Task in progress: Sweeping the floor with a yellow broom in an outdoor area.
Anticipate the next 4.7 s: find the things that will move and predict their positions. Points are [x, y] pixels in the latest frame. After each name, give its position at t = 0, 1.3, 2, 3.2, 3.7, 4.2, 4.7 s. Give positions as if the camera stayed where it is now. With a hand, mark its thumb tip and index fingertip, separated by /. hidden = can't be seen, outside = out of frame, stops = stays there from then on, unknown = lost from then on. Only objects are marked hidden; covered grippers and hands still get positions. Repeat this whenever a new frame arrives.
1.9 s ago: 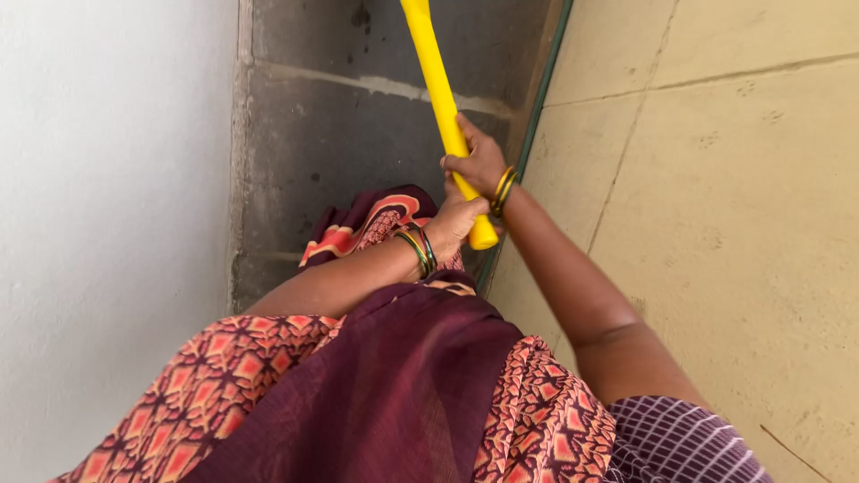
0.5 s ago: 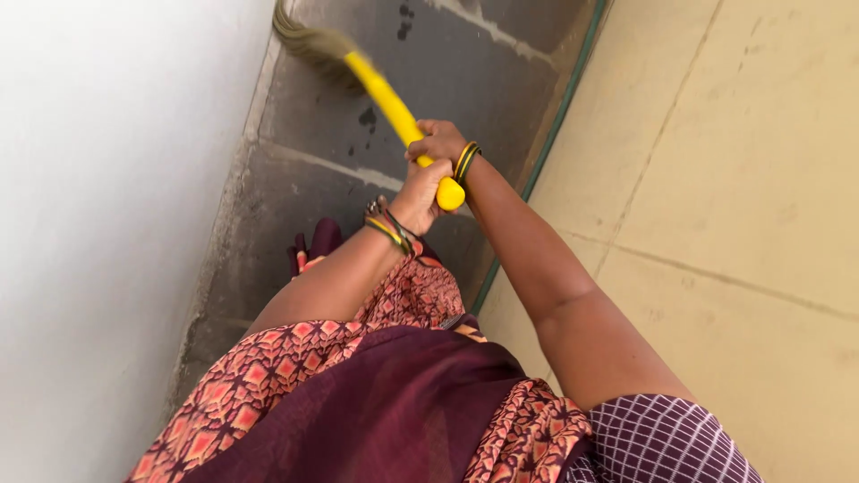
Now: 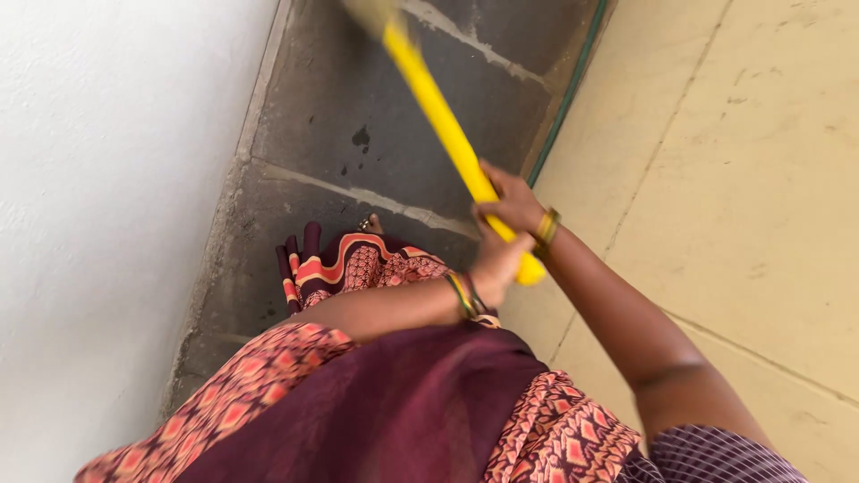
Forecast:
yellow broom: [419, 78] [658, 28] outside outside outside outside outside
left hand: [530, 238]/[503, 208] [644, 188]/[624, 160] [604, 36]/[592, 41] outside outside outside outside
right hand: [477, 207]/[483, 161] [612, 137]/[621, 112] [575, 14]/[564, 22] outside outside outside outside

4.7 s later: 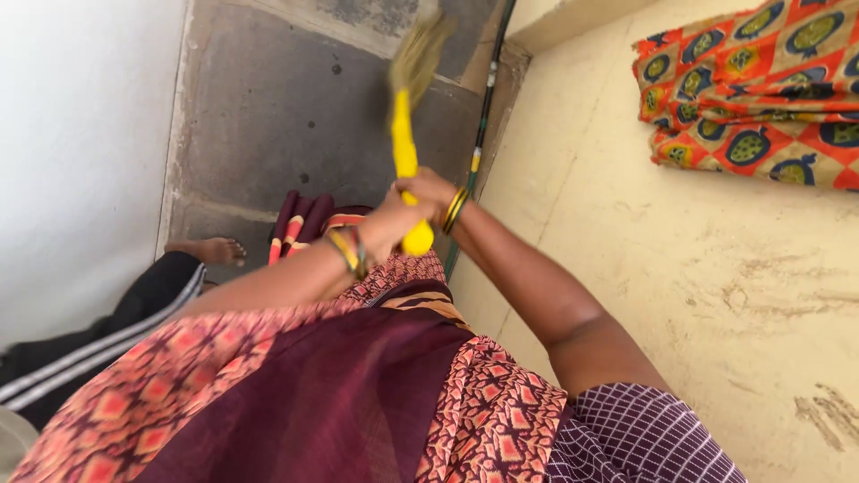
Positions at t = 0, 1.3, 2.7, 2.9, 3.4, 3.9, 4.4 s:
yellow broom: [403, 127] [412, 52] [204, 57] [193, 156] outside outside outside
left hand: [435, 216]/[416, 203] [475, 165]/[476, 144] [397, 109]/[413, 120] [343, 117]/[359, 123] outside/[357, 11] [342, 8]/[362, 19] outside
right hand: [397, 183]/[403, 174] [435, 137]/[444, 97] [323, 124]/[308, 91] [296, 166]/[288, 163] [311, 12]/[319, 1] outside outside

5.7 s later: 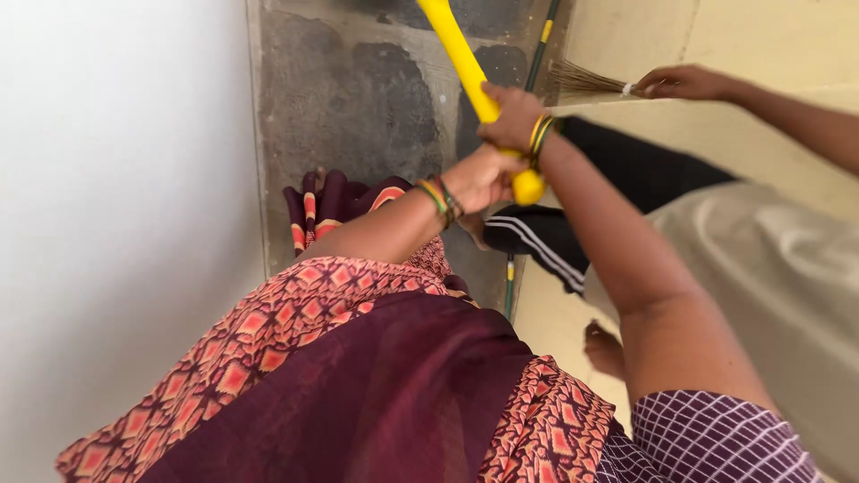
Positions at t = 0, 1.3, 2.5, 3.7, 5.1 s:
yellow broom: [450, 34] outside [469, 55] outside outside
left hand: [528, 163]/[538, 152] [437, 184]/[411, 136] [406, 157]/[400, 112] outside outside
right hand: [478, 136]/[484, 92] [410, 129]/[438, 105] [416, 105]/[413, 105] outside outside

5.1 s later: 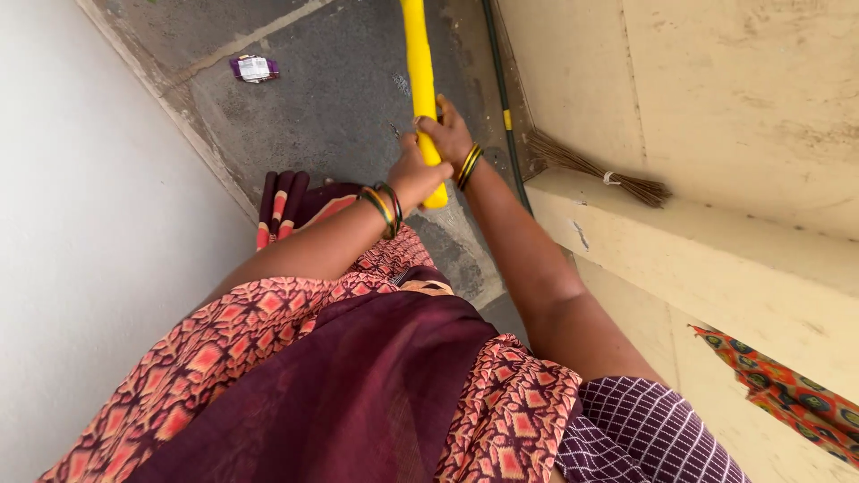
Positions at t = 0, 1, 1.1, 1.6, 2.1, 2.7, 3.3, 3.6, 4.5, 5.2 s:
yellow broom: [417, 47] outside outside outside outside outside outside outside outside outside
left hand: [445, 169]/[420, 145] [395, 69]/[372, 51] [388, 26]/[376, 24] outside outside outside outside outside outside outside
right hand: [414, 122]/[420, 104] [371, 27]/[374, 22] [373, 1]/[376, 6] outside outside outside outside outside outside outside

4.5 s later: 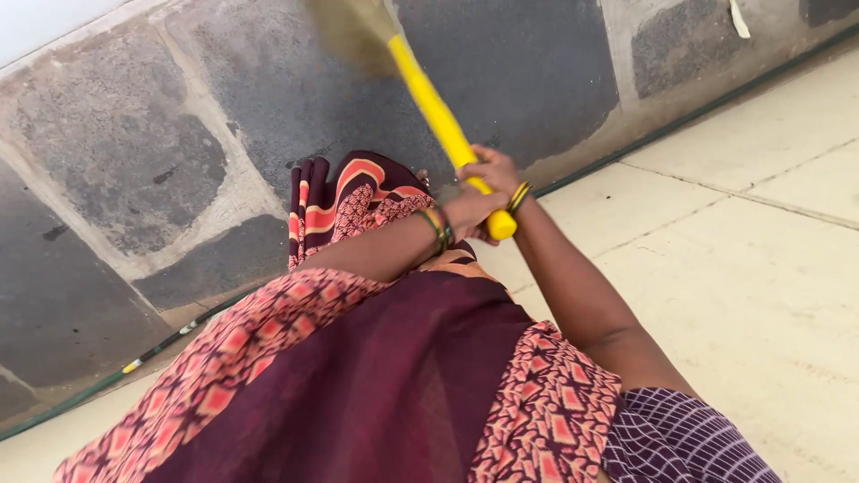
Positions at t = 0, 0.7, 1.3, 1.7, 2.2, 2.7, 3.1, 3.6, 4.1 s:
yellow broom: [419, 87] [450, 39] outside outside outside outside outside outside outside
left hand: [508, 201]/[509, 207] [529, 178]/[489, 159] [517, 96]/[494, 78] [603, 145]/[593, 148] [603, 96]/[592, 105] [594, 76]/[575, 83] outside outside outside
right hand: [459, 171]/[459, 153] [486, 141]/[489, 113] [484, 65]/[498, 54] [563, 95]/[577, 66] [564, 76]/[583, 71] [541, 38]/[548, 4] outside outside outside

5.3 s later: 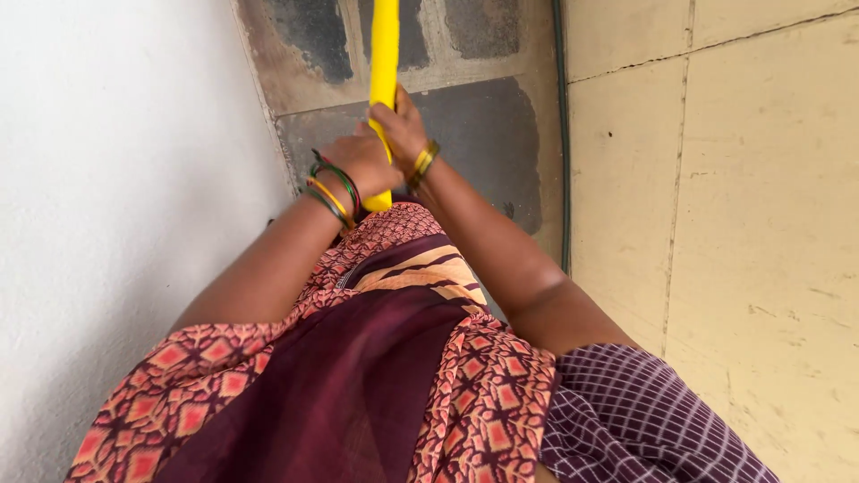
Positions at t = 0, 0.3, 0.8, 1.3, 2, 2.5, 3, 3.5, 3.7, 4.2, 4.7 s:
yellow broom: [385, 40] [380, 87] [340, 19] [474, 103] outside outside outside outside outside outside outside
left hand: [395, 180]/[372, 158] [329, 174]/[297, 157] [364, 144]/[347, 134] [415, 135]/[406, 102] outside outside outside outside outside outside outside
right hand: [371, 108]/[375, 93] [329, 121]/[328, 126] [339, 86]/[344, 72] [424, 109]/[427, 110] outside outside outside outside outside outside outside

